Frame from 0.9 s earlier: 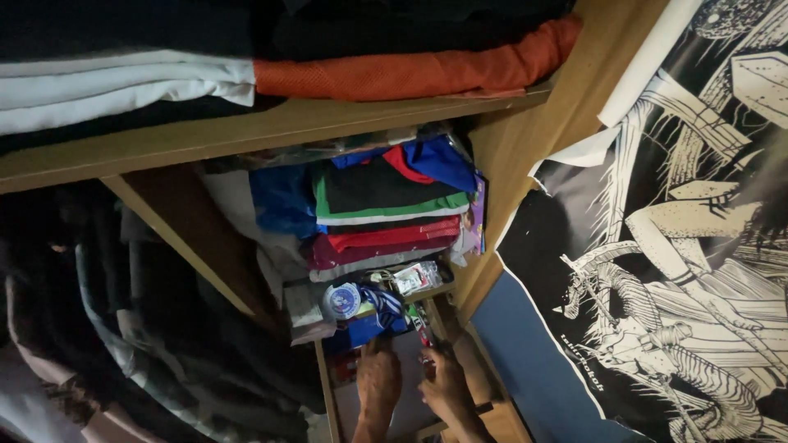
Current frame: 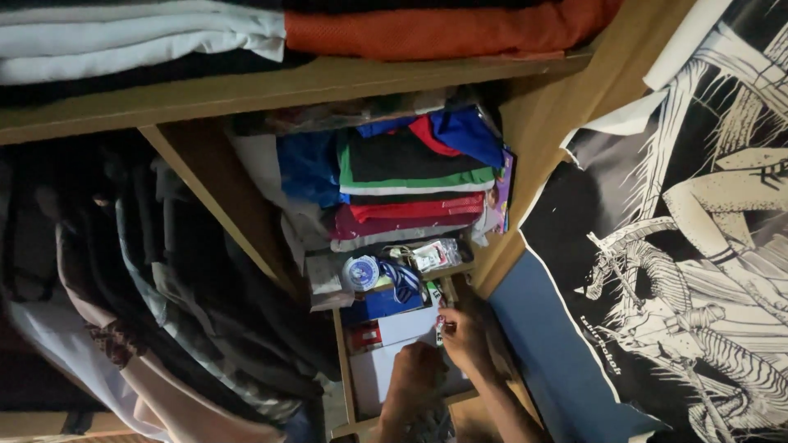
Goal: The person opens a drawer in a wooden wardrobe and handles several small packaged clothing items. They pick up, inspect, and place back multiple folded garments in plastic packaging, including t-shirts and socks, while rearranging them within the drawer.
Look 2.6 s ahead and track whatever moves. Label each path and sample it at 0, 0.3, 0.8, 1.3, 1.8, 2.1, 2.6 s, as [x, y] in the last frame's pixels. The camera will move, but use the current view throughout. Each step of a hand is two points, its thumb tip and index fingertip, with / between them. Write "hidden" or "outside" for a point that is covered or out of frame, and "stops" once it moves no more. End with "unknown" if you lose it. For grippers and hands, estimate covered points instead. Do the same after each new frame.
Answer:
left hand: [434, 367]/[429, 371] [448, 368]/[445, 372] [450, 335]/[440, 310] [455, 356]/[460, 351] [445, 346]/[447, 360] [451, 338]/[451, 356] [445, 342]/[447, 334]
right hand: [444, 325]/[436, 312] [453, 328]/[442, 318] [475, 341]/[466, 323] [477, 345]/[467, 325] [477, 338]/[467, 322] [477, 339]/[468, 324] [455, 351]/[449, 319]

